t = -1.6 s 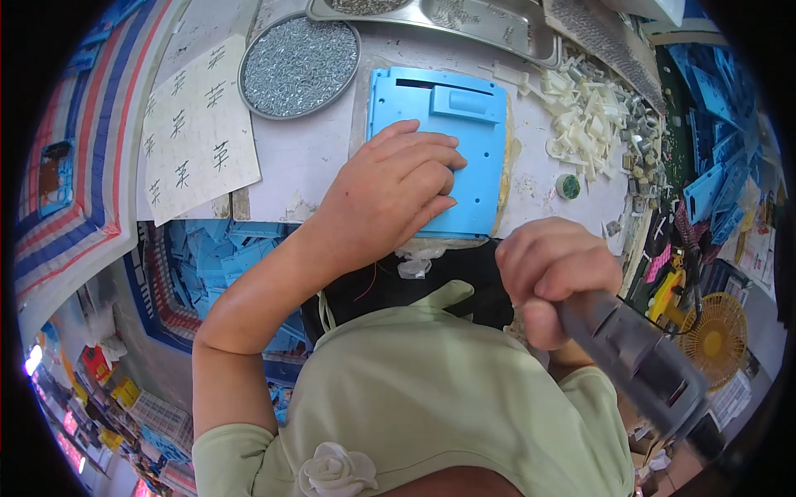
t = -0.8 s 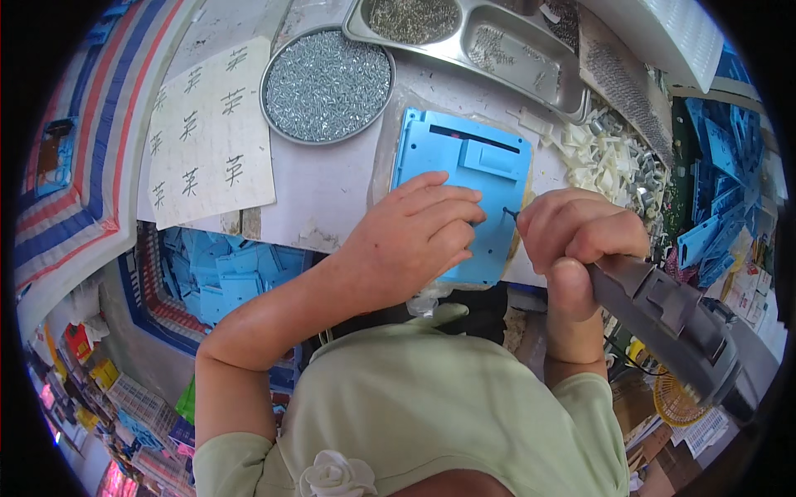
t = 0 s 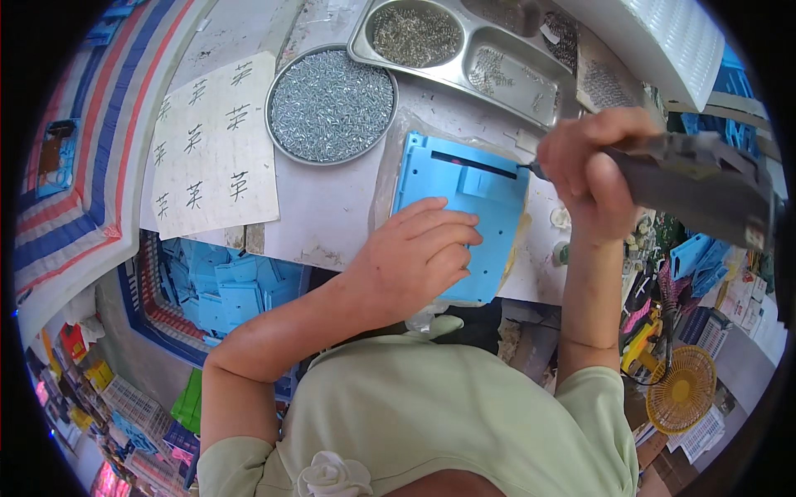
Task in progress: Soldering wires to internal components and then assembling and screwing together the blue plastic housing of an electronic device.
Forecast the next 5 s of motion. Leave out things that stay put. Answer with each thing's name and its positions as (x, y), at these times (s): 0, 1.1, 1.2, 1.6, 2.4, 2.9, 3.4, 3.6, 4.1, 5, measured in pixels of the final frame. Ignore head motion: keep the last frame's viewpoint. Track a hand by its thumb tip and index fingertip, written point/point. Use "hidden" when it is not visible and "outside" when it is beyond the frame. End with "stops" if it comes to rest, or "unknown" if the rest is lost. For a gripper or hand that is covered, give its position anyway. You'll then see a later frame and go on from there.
grey electric screwdriver: (682, 184) (683, 248) (678, 229) (624, 107) (635, 198) (653, 324) (535, 360) (536, 366) (559, 404) (542, 421)
closed blue plastic housing: (458, 216) (433, 223) stops
pinch of small screws: hidden hidden hidden hidden hidden (412, 227) (343, 225) (334, 255) (397, 267) (402, 290)
left hand: (460, 275)/(465, 262) (407, 190)/(398, 170) (397, 167)/(385, 146) (338, 108)/(330, 105) (401, 201)/(396, 187) (408, 235)/(402, 224) (341, 228)/(340, 212) (358, 246)/(351, 238) (393, 272)/(387, 266) (396, 302)/(397, 277)
right hand: (599, 170)/(592, 137) (606, 259)/(599, 185) (601, 218)/(593, 147) (448, 87)/(464, 81) (464, 192)/(486, 127) (549, 394)/(517, 304) (371, 314)/(391, 289) (373, 304)/(385, 285) (430, 450)/(440, 355) (430, 442)/(445, 369)

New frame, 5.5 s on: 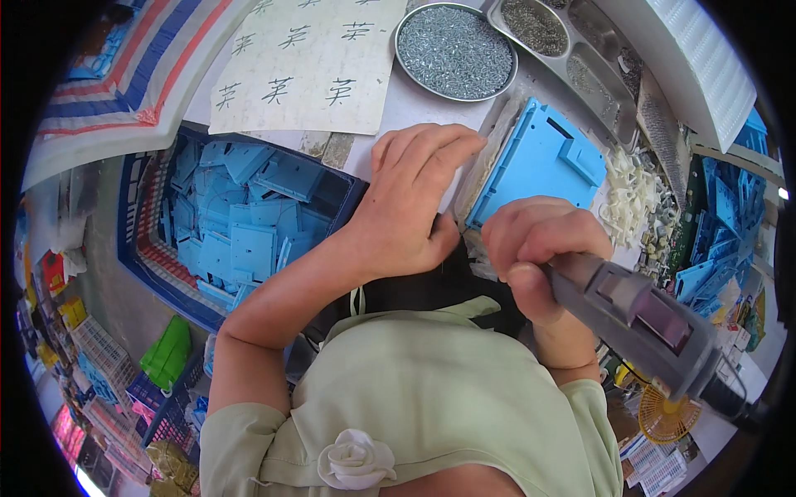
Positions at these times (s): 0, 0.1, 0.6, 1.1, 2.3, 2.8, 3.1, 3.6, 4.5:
grey electric screwdriver: (634, 317) (662, 310) (712, 279) (698, 310) (738, 204) (739, 104) stops
closed blue plastic housing: (537, 174) (537, 174) (548, 184) (554, 189) hidden hidden hidden hidden hidden
open blue housing with circuit board: hidden hidden hidden hidden outside outside (544, 164) (519, 183) (523, 179)
left hand: (441, 208)/(480, 143) (433, 188)/(485, 141) (537, 215)/(565, 197) (547, 192)/(564, 164) outside outside (472, 201)/(472, 125) (459, 250)/(475, 170) (439, 260)/(438, 258)
right hand: (495, 278)/(527, 257) (537, 294)/(558, 260) (687, 236)/(694, 218) (665, 273)/(668, 250) (713, 185)/(727, 155) (607, 128)/(558, 100) (601, 165)/(589, 130) (557, 191)/(579, 167) (473, 247)/(485, 220)

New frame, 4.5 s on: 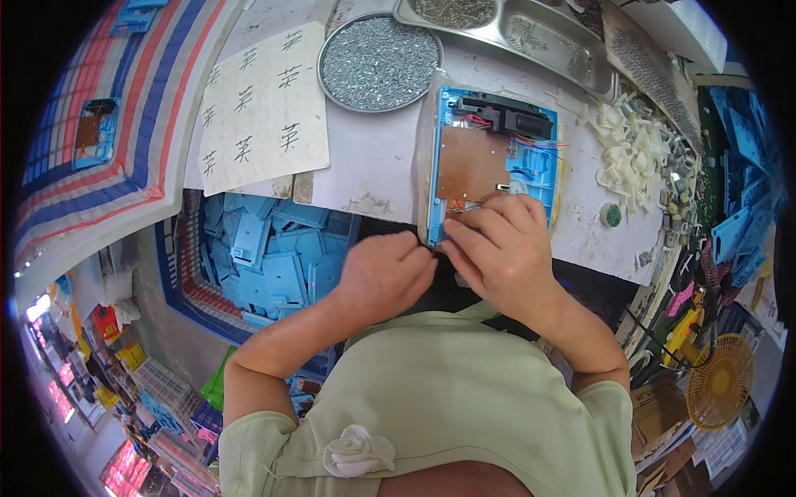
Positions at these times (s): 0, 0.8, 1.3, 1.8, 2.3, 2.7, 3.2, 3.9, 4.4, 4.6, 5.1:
white plastic plunger: hidden hidden hidden hidden hidden hidden (608, 180) (656, 214) (579, 240) (545, 247) (599, 249)
small metal spring: hidden hidden hidden hidden hidden hidden hidden hidden (549, 223) (522, 241) (578, 245)
left hand: (425, 267)/(421, 266) (434, 259)/(438, 245) (433, 261)/(437, 249) (430, 257)/(437, 242) (431, 256)/(437, 240) (429, 255)/(437, 239) (422, 254)/(434, 231) (550, 35)/(556, 33) (533, 229)/(540, 231) (506, 242)/(519, 241) (525, 205)/(524, 194)

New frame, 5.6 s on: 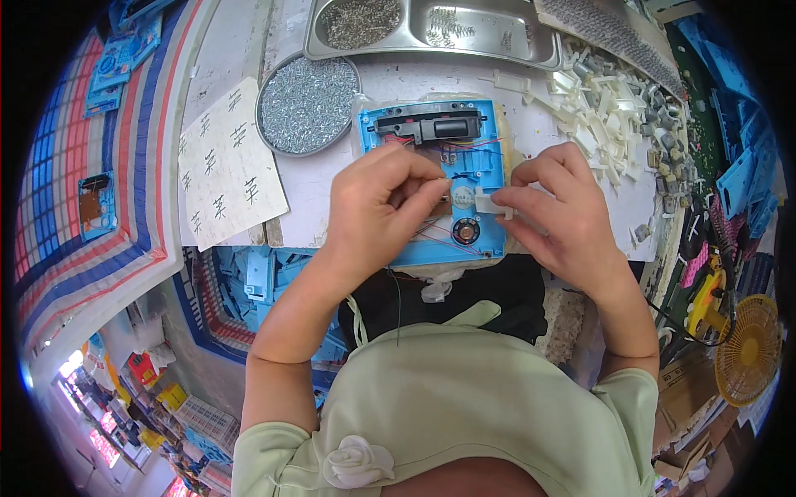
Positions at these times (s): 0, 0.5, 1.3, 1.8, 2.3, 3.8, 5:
white plastic plunger: (490, 203) (467, 199) hidden hidden (479, 198) stops
small metal motor: hidden hidden hidden (637, 168) (641, 163) (647, 190) (499, 227)
left hand: (441, 186)/(434, 182) (446, 185)/(439, 184) (556, 185)/(550, 161) (637, 149)/(622, 176) (617, 132)/(591, 132) outside (480, 254)/(478, 218)
right hand: (512, 222)/(506, 197) (494, 215)/(488, 195) (640, 170)/(646, 143) (621, 179)/(629, 160) (635, 167)/(637, 164) (631, 207)/(638, 169) (502, 255)/(487, 198)

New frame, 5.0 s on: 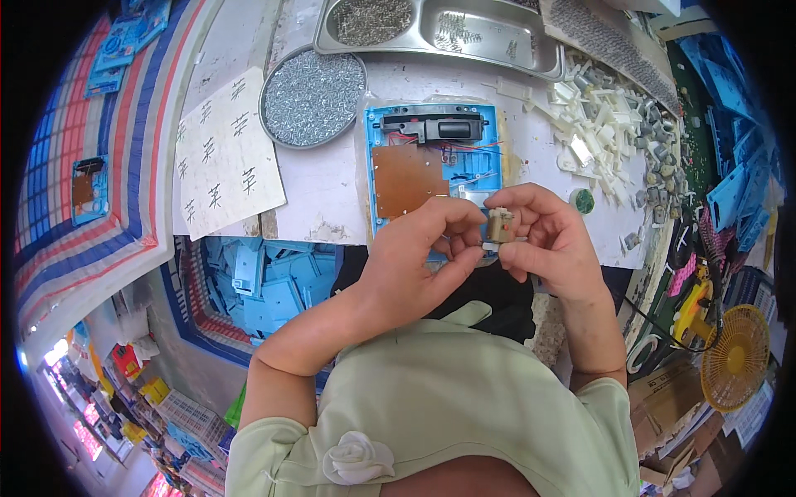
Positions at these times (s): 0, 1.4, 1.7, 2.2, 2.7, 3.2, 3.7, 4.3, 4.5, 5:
small metal motor: (499, 226) (511, 231) (537, 190) (482, 163) stops
left hand: (476, 253)/(477, 217) (451, 216)/(455, 191) (463, 213)/(474, 202) (436, 239)/(450, 219) (445, 170)/(457, 159) (410, 175)/(422, 163) (423, 165)/(429, 153) (397, 161)/(394, 152) (373, 146)/(362, 126) (460, 165)/(467, 155)
right hand: (499, 254)/(486, 199) (513, 242)/(523, 225) (528, 205)/(541, 185) (485, 178)/(492, 153) (503, 179)/(509, 153) (441, 163)/(430, 150) (461, 169)/(459, 149) (461, 163)/(465, 150) (464, 160)/(468, 147) (487, 161)/(495, 152)

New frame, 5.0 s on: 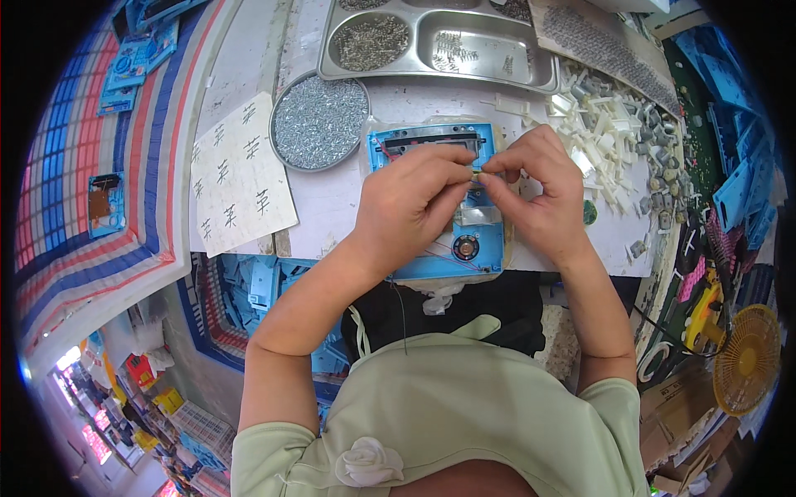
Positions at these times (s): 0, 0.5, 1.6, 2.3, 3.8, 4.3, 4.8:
left hand: (461, 184)/(466, 175) (462, 182)/(470, 174) (465, 181)/(474, 171) (468, 182)/(475, 173) (466, 183)/(476, 170) (463, 193)/(479, 186) (466, 195)/(476, 188)
right hand: (486, 179)/(493, 170) (709, 294)/(710, 285) (553, 257)/(565, 236) (539, 255)/(551, 235) (566, 253)/(580, 235) (561, 260)/(576, 238) (544, 270)/(554, 249)

